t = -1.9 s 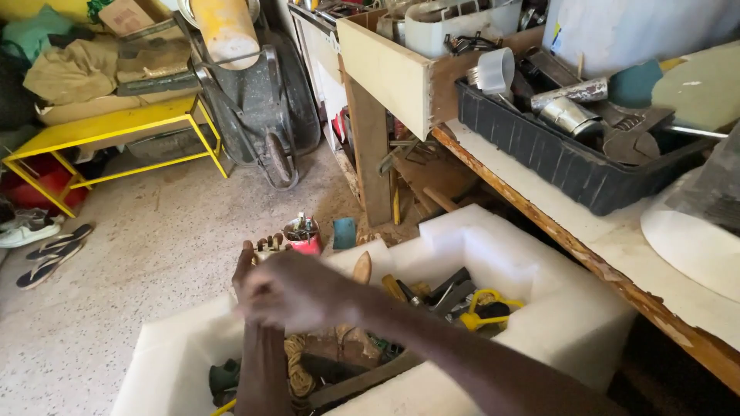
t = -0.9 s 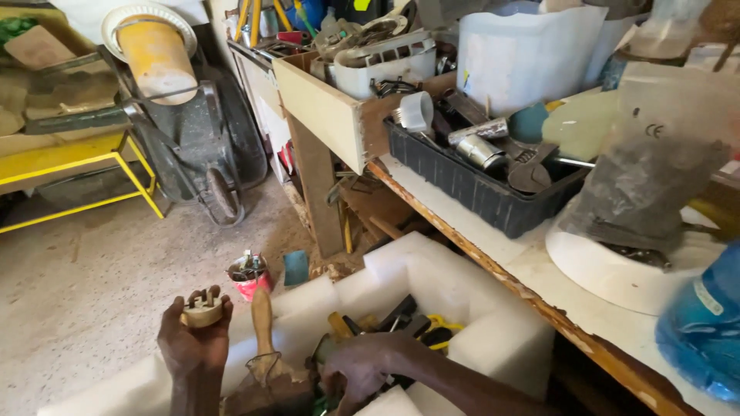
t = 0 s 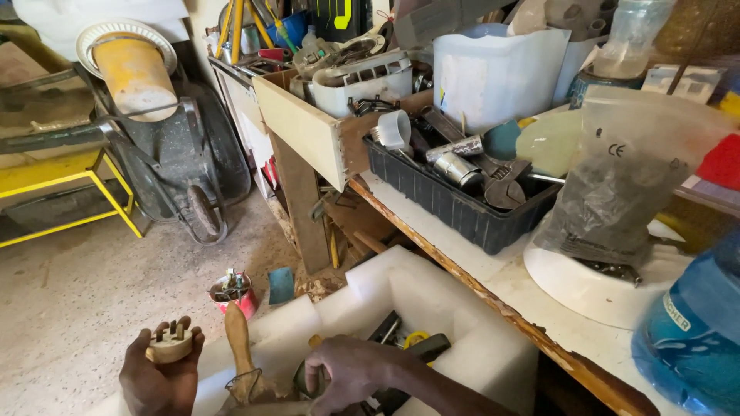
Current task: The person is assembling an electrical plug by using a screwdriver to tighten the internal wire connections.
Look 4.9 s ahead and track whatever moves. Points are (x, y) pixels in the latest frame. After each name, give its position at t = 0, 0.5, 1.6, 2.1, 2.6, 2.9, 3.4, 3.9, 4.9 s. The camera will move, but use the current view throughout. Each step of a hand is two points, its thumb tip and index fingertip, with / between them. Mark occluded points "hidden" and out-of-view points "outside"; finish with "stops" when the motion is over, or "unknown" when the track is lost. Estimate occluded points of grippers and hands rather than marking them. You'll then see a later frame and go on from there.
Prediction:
white three-pin plug: (170, 346) (183, 342) (209, 329) (217, 325) (245, 335) (245, 343) (249, 362) stops
long wire brush: (364, 381) (356, 332) (329, 351) (330, 352) (340, 362) stops
green plastic sprinkler: outside outside outside outside outside outside outside (302, 384) outside
left hand: (143, 336)/(163, 325) (157, 333)/(173, 321) (190, 307)/(219, 282) (197, 306)/(227, 281) (225, 317)/(244, 296) (218, 326)/(233, 305) (218, 355)/(229, 328) (230, 351)/(235, 325) (229, 359)/(239, 338)
right hand: outside/(320, 394) (320, 337)/(331, 334) (342, 348)/(341, 337) (349, 345)/(351, 330) outside outside outside (345, 400)/(331, 381) (354, 382)/(359, 373)

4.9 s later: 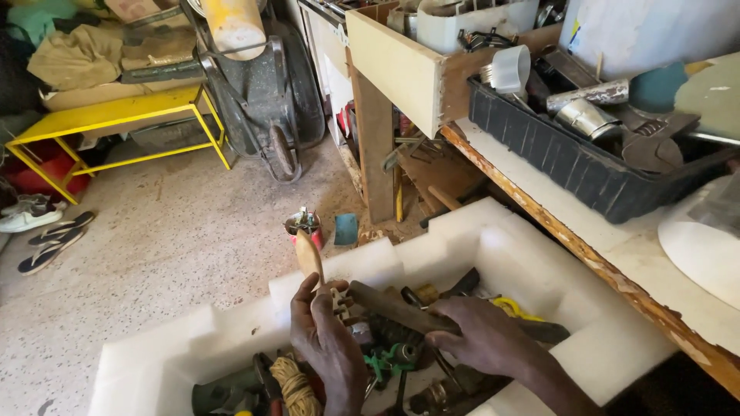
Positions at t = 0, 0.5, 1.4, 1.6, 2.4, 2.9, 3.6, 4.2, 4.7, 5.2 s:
white three-pin plug: (341, 303) (322, 308) (353, 306) (353, 305) (355, 309) (344, 295) (316, 285) (298, 277) (302, 277) (305, 281)
yellow-handled screwdriver: hidden hidden hidden hidden (437, 241) (425, 239) (377, 273) (359, 312) (360, 314) (356, 320)
long wire brush: (445, 325) (457, 365) (451, 359) stops
wooden-handled trowel: (312, 268) (367, 336) (359, 309) (360, 306) (350, 328) stops
left hand: (320, 294)/(328, 276) (329, 293)/(317, 276) (335, 297)/(337, 279) (335, 296)/(333, 277) (333, 287)/(352, 275) (325, 275)/(342, 260) (303, 263)/(314, 255) (281, 257)/(291, 249) (284, 255)/(299, 248) (289, 258)/(305, 258)
right hand: (436, 340)/(440, 332) (430, 335)/(442, 342) (383, 324)/(391, 321) (382, 320)/(392, 313) (460, 201)/(453, 212) (459, 208)/(459, 209) (405, 272)/(418, 240) (375, 322)/(383, 302) (375, 319)/(374, 322) (362, 325)/(357, 326)

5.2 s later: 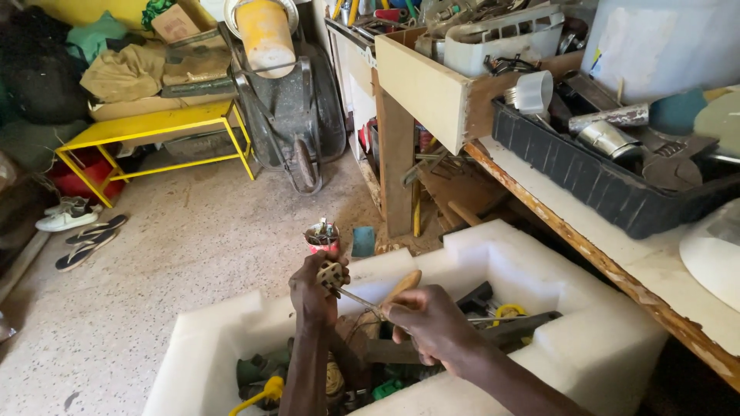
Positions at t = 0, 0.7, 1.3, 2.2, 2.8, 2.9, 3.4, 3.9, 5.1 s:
white three-pin plug: (331, 276) (317, 275) (310, 276) (309, 273) (298, 272) (297, 274) (292, 280) (284, 279) (287, 270)
yellow-handled screwdriver: (379, 310) (364, 307) (344, 302) (346, 265) (350, 286) (348, 288) (320, 301) (332, 298) (308, 239)
left hand: (318, 254)/(332, 255) (303, 258)/(316, 255) (296, 260)/(309, 258) (292, 253)/(310, 246) (273, 251)/(288, 251) (279, 254)/(289, 253) (284, 263)/(289, 261) (269, 263)/(272, 263) (261, 267)/(280, 259)
right hand: (385, 314)/(380, 317) (370, 316)/(371, 312) (363, 321)/(360, 315) (359, 274)/(351, 254) (363, 277)/(357, 282) (358, 283)/(362, 296) (350, 325)/(340, 306) (351, 290)/(339, 294) (313, 234)/(310, 212)

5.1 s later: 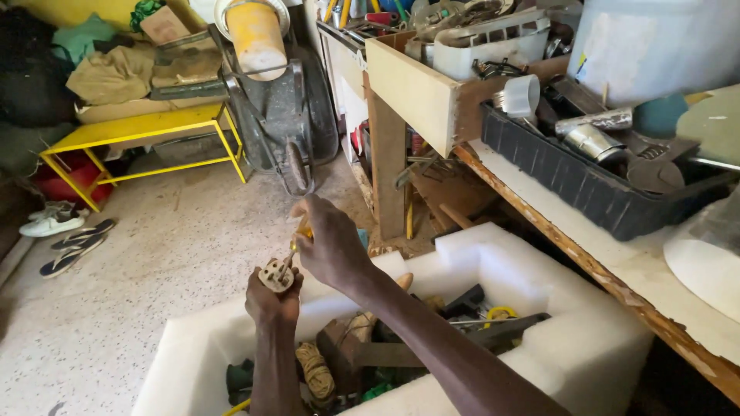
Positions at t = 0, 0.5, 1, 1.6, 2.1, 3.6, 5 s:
white three-pin plug: (276, 275) (278, 280) (272, 290) (272, 286) (281, 277) (288, 266) (276, 272)
yellow-handled screwdriver: (295, 245) (283, 255) (291, 258) (294, 249) (301, 241) (318, 226) (294, 254)
left hand: (250, 272)/(269, 263) (256, 266)/(265, 265) (258, 274)/(262, 274) (251, 273)/(261, 272) (252, 265)/(271, 263) (265, 248)/(278, 246) (257, 259)/(267, 253)
right hand: (299, 240)/(296, 218) (277, 209)/(289, 186) (286, 214)/(303, 211) (293, 210)/(308, 200) (302, 202)/(319, 200) (322, 209)/(339, 182) (297, 215)/(310, 207)

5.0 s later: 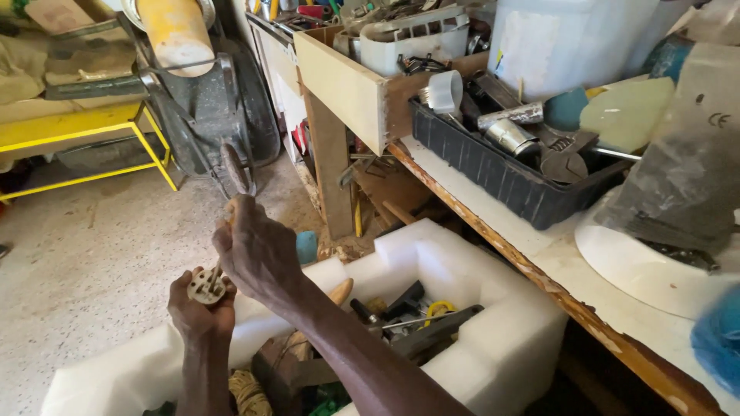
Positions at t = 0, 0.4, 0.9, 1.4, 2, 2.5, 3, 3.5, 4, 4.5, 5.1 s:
yellow-handled screwdriver: (219, 266) (227, 272) (228, 259) (232, 254) stops
right hand: (219, 223)/(234, 213) (232, 223)/(242, 220) (233, 224)/(243, 218) (236, 223)/(248, 219) (238, 225)/(248, 217) (243, 221)/(252, 218) (235, 226)/(251, 217) (236, 227)/(248, 223) (243, 224)/(253, 217) (247, 220)/(254, 219) (240, 225)/(250, 218)

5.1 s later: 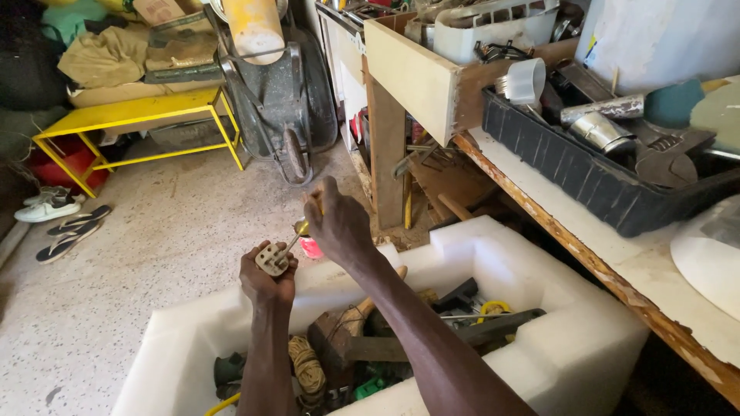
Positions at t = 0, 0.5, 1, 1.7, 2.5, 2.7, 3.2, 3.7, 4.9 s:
yellow-handled screwdriver: (302, 229) (307, 230) (307, 227) (305, 234) (310, 225) (306, 228) (304, 226) (327, 204) (305, 224)
left hand: (250, 249)/(263, 243) (251, 249)/(264, 242) (249, 249)/(262, 242) (252, 248)/(263, 241) (251, 248)/(263, 241) (250, 248)/(263, 241) (248, 247)/(261, 240) (254, 239)/(272, 229) (253, 237)/(262, 239)
right hand: (309, 202)/(318, 196) (318, 200)/(326, 194) (316, 201)/(328, 195) (319, 207)/(325, 196) (320, 197)/(330, 193) (316, 205)/(322, 191) (316, 205)/(317, 197) (358, 191)/(359, 170) (321, 194)/(333, 198)

